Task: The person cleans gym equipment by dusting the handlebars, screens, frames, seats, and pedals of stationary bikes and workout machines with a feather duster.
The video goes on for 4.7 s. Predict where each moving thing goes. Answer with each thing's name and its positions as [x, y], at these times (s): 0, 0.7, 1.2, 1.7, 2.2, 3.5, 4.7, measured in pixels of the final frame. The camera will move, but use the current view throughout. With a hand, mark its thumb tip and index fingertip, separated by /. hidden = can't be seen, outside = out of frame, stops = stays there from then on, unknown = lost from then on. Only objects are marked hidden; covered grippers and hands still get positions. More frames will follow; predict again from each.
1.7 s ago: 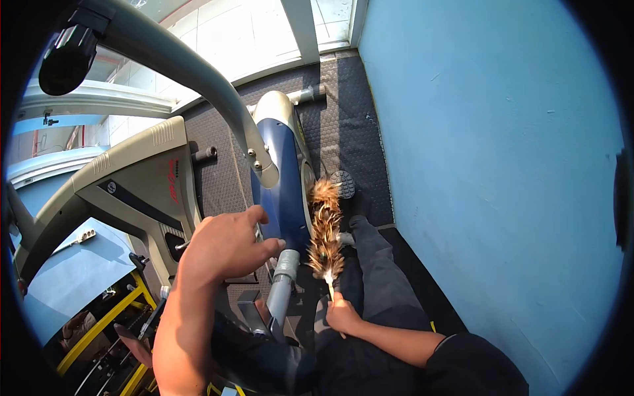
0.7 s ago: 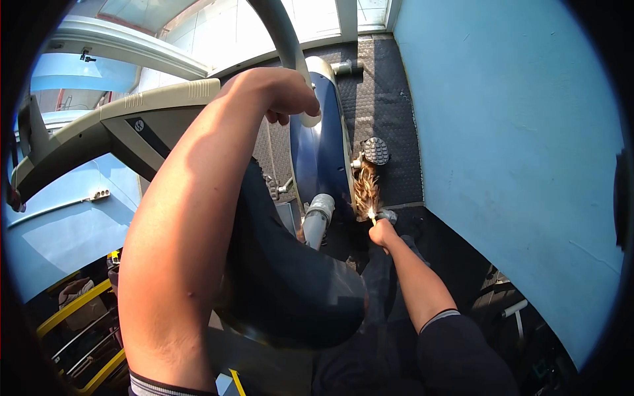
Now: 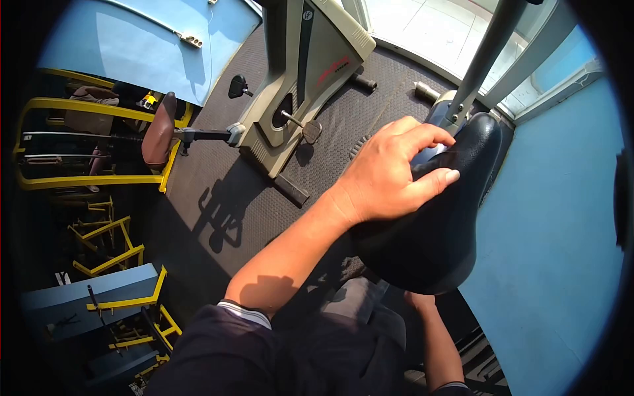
brown feather duster: [402, 211] [360, 207] [369, 189] [344, 189] [375, 145] [377, 92] [481, 111]
left hand: [451, 179]/[448, 142] [384, 246]/[380, 196] [389, 266]/[374, 183] [376, 245]/[386, 189] [307, 187]/[310, 178] [306, 217]/[310, 204] [498, 285]/[498, 200]
right hand: [407, 284]/[410, 274] [372, 261]/[377, 260] [364, 232]/[367, 233] [321, 247]/[326, 249] [400, 136]/[407, 137] [409, 102]/[413, 107] [534, 203]/[532, 193]

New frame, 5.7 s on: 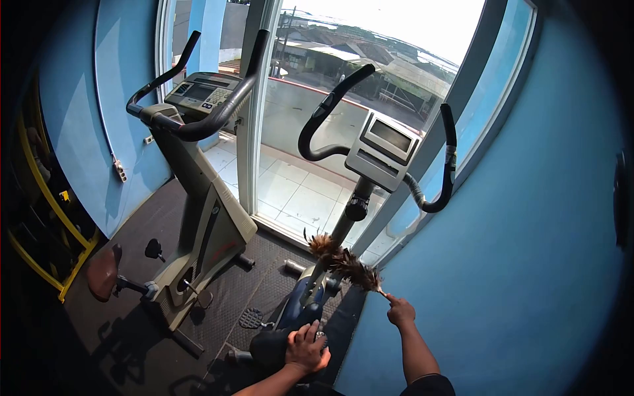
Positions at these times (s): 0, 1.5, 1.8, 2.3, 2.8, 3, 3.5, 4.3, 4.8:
brown feather duster: [349, 264] [372, 212] [363, 206] [392, 156] [420, 144] [401, 154] [412, 196] [453, 191] [372, 152]
left hand: [327, 350]/[323, 342] [330, 316]/[324, 300] [330, 317]/[323, 302] [329, 318]/[322, 301] [377, 202]/[349, 157] [381, 193]/[357, 147] [387, 195]/[360, 151] [394, 267]/[380, 220] [334, 315]/[318, 293]
right hand: [392, 307]/[389, 297] [410, 279]/[407, 270] [418, 293]/[418, 281] [426, 240]/[426, 226] [437, 224]/[436, 211] [425, 242]/[425, 232] [389, 270]/[390, 263] [415, 260]/[418, 252] [385, 258]/[384, 246]

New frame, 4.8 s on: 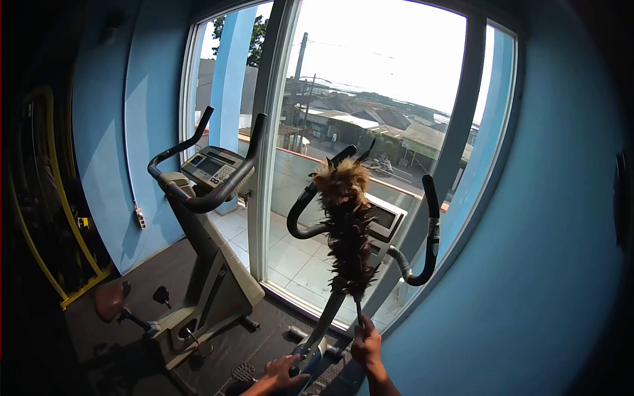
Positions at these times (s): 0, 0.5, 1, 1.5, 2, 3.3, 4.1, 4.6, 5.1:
brown feather duster: [349, 232] [295, 245] [344, 175] [305, 230] [277, 335] [264, 376] outside outside outside
left hand: [308, 377]/[296, 355] [304, 382]/[296, 365] [305, 383]/[296, 366] [303, 384]/[297, 363] [291, 378]/[275, 360] outside outside outside outside
right hand: [357, 330]/[358, 318] [284, 316]/[283, 312] [333, 278]/[332, 271] [329, 316]/[326, 303] outside outside outside outside outside

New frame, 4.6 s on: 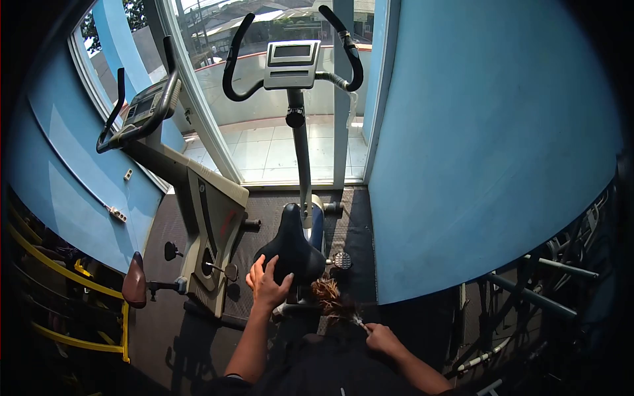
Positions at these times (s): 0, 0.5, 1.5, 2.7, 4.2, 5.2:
brown feather duster: [336, 302] [320, 324] [333, 318] outside [486, 355] [476, 377]
left hand: [291, 278]/[277, 259] [308, 289]/[299, 256] [298, 290]/[298, 256] [351, 384]/[358, 357] [500, 340]/[511, 333] [492, 331]/[496, 324]
right hand: [368, 336]/[364, 330] [346, 353]/[343, 349] [339, 339]/[338, 338] outside [463, 387]/[461, 386] [460, 391]/[457, 391]

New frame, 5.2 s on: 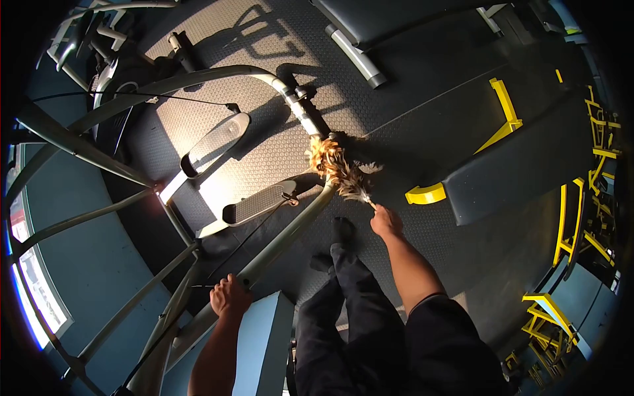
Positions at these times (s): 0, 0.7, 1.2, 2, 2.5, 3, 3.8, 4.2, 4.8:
brown feather duster: [341, 170] [310, 228] [262, 344] outside [163, 360] [136, 376] [176, 322] [177, 301] [232, 336]
left hand: [247, 292]/[232, 283] [243, 292]/[233, 283] [253, 315]/[232, 298] outside outside outside [211, 392]/[212, 375] [226, 378]/[233, 370] [238, 391]/[240, 378]
right hand: [376, 216]/[376, 214] [348, 273]/[350, 273] [313, 346]/[310, 339] outside outside/[254, 392] outside [226, 343]/[224, 336] [203, 307]/[203, 302] [247, 334]/[255, 327]

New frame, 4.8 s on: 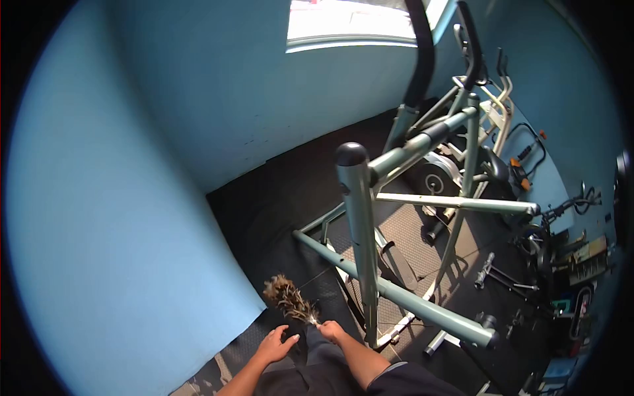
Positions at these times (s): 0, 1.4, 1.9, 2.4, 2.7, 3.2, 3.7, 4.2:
brown feather duster: [292, 301] [469, 350] [465, 277] [395, 194] [370, 206] [399, 198] [409, 150] [466, 65]
left hand: [297, 338]/[286, 327] [486, 350]/[488, 338] [504, 341]/[502, 323] [507, 321]/[492, 308] [507, 272]/[493, 267] [489, 232]/[474, 222] [496, 213]/[493, 191] [487, 223]/[482, 205]
right hand: [316, 324]/[319, 329] outside [486, 327]/[484, 320] [446, 226]/[443, 221] [423, 225]/[418, 220] [443, 236]/[442, 238] [450, 212]/[448, 212] [478, 155]/[472, 160]

